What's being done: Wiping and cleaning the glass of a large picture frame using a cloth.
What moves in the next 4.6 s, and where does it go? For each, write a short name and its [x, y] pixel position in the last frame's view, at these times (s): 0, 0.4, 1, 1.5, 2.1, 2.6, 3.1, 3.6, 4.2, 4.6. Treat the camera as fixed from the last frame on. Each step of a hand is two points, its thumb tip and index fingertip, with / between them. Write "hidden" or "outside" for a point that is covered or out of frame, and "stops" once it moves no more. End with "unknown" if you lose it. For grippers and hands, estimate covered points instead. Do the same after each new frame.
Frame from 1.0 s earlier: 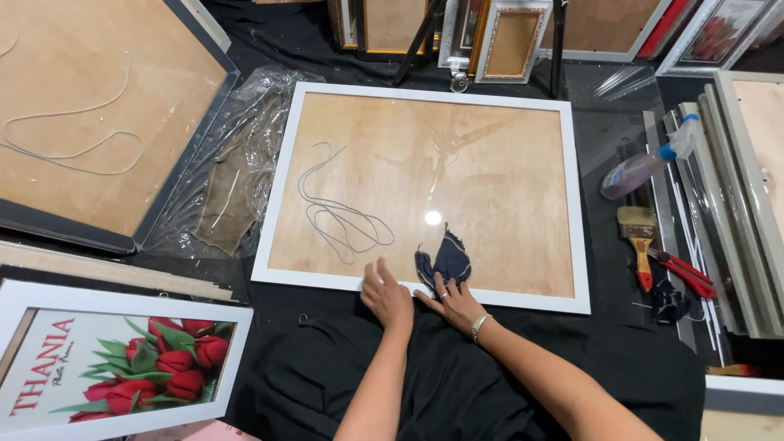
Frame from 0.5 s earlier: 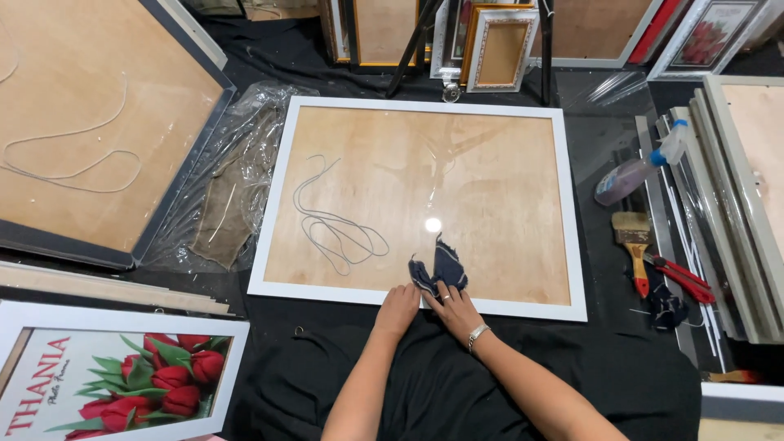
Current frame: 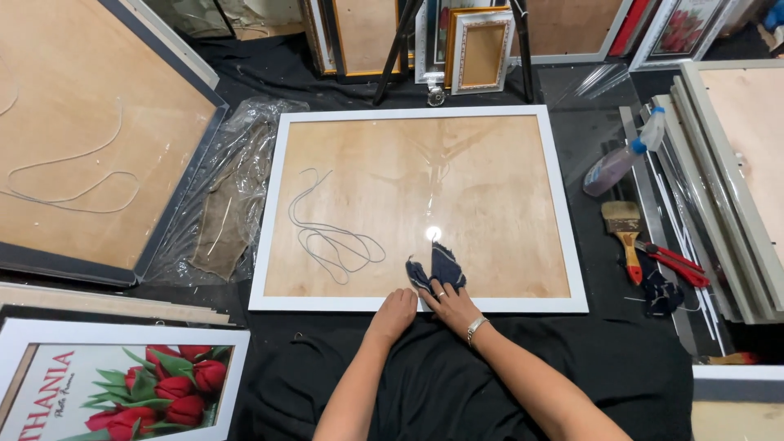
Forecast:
large white picture frame: [416, 206] [421, 207] [418, 172] [421, 154] [417, 160] [413, 165] [410, 161] [416, 163] stops
dark blue cloth: [437, 272] [440, 272] [428, 219] [472, 188] [540, 194] [641, 207] [642, 197] [447, 209] [409, 200] [419, 226]
left hand: [412, 300]/[410, 299] [414, 303]/[413, 299] [397, 227]/[398, 230] [393, 201]/[395, 206] [391, 212]/[397, 213] [391, 217]/[395, 212] [388, 216]/[395, 211] [393, 221]/[402, 219] [384, 219]/[393, 194] [393, 228]/[408, 218]
right hand: [434, 314]/[422, 290] [431, 302]/[419, 289] [424, 263]/[415, 210] [461, 210]/[455, 197] [520, 215]/[516, 206] [647, 226]/[633, 199] [644, 216]/[634, 202] [470, 224]/[459, 208] [397, 242]/[397, 201] [470, 229]/[457, 212]

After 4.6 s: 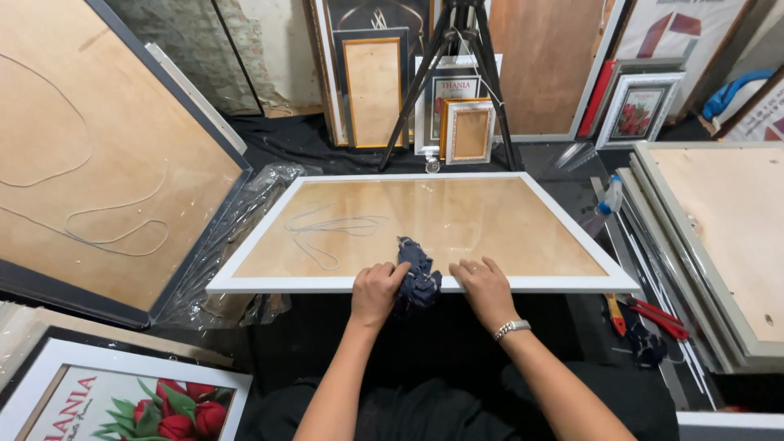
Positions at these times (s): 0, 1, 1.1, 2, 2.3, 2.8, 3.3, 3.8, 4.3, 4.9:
large white picture frame: [418, 224] [418, 229] [416, 229] [419, 232] [429, 236] [426, 235] [422, 237] [419, 238] [417, 233] [411, 239]
dark blue cloth: [416, 276] [386, 282] [384, 284] [379, 280] [215, 282] [223, 287] [403, 285] [415, 300] [405, 283] [426, 285]
left hand: [394, 276]/[407, 268] [405, 316]/[393, 286] [406, 310]/[396, 294] [400, 288]/[400, 290] [232, 293]/[241, 281] [245, 295]/[255, 288] [435, 293]/[435, 284] [374, 304]/[381, 273] [369, 288]/[377, 252] [369, 303]/[387, 284]
right hand: [461, 280]/[450, 265] [466, 290]/[449, 274] [465, 291]/[448, 275] [472, 303]/[450, 279] [475, 302]/[453, 279] [478, 305]/[453, 283] [460, 300]/[445, 278] [460, 309]/[438, 278] [413, 314]/[403, 286] [436, 301]/[423, 288]

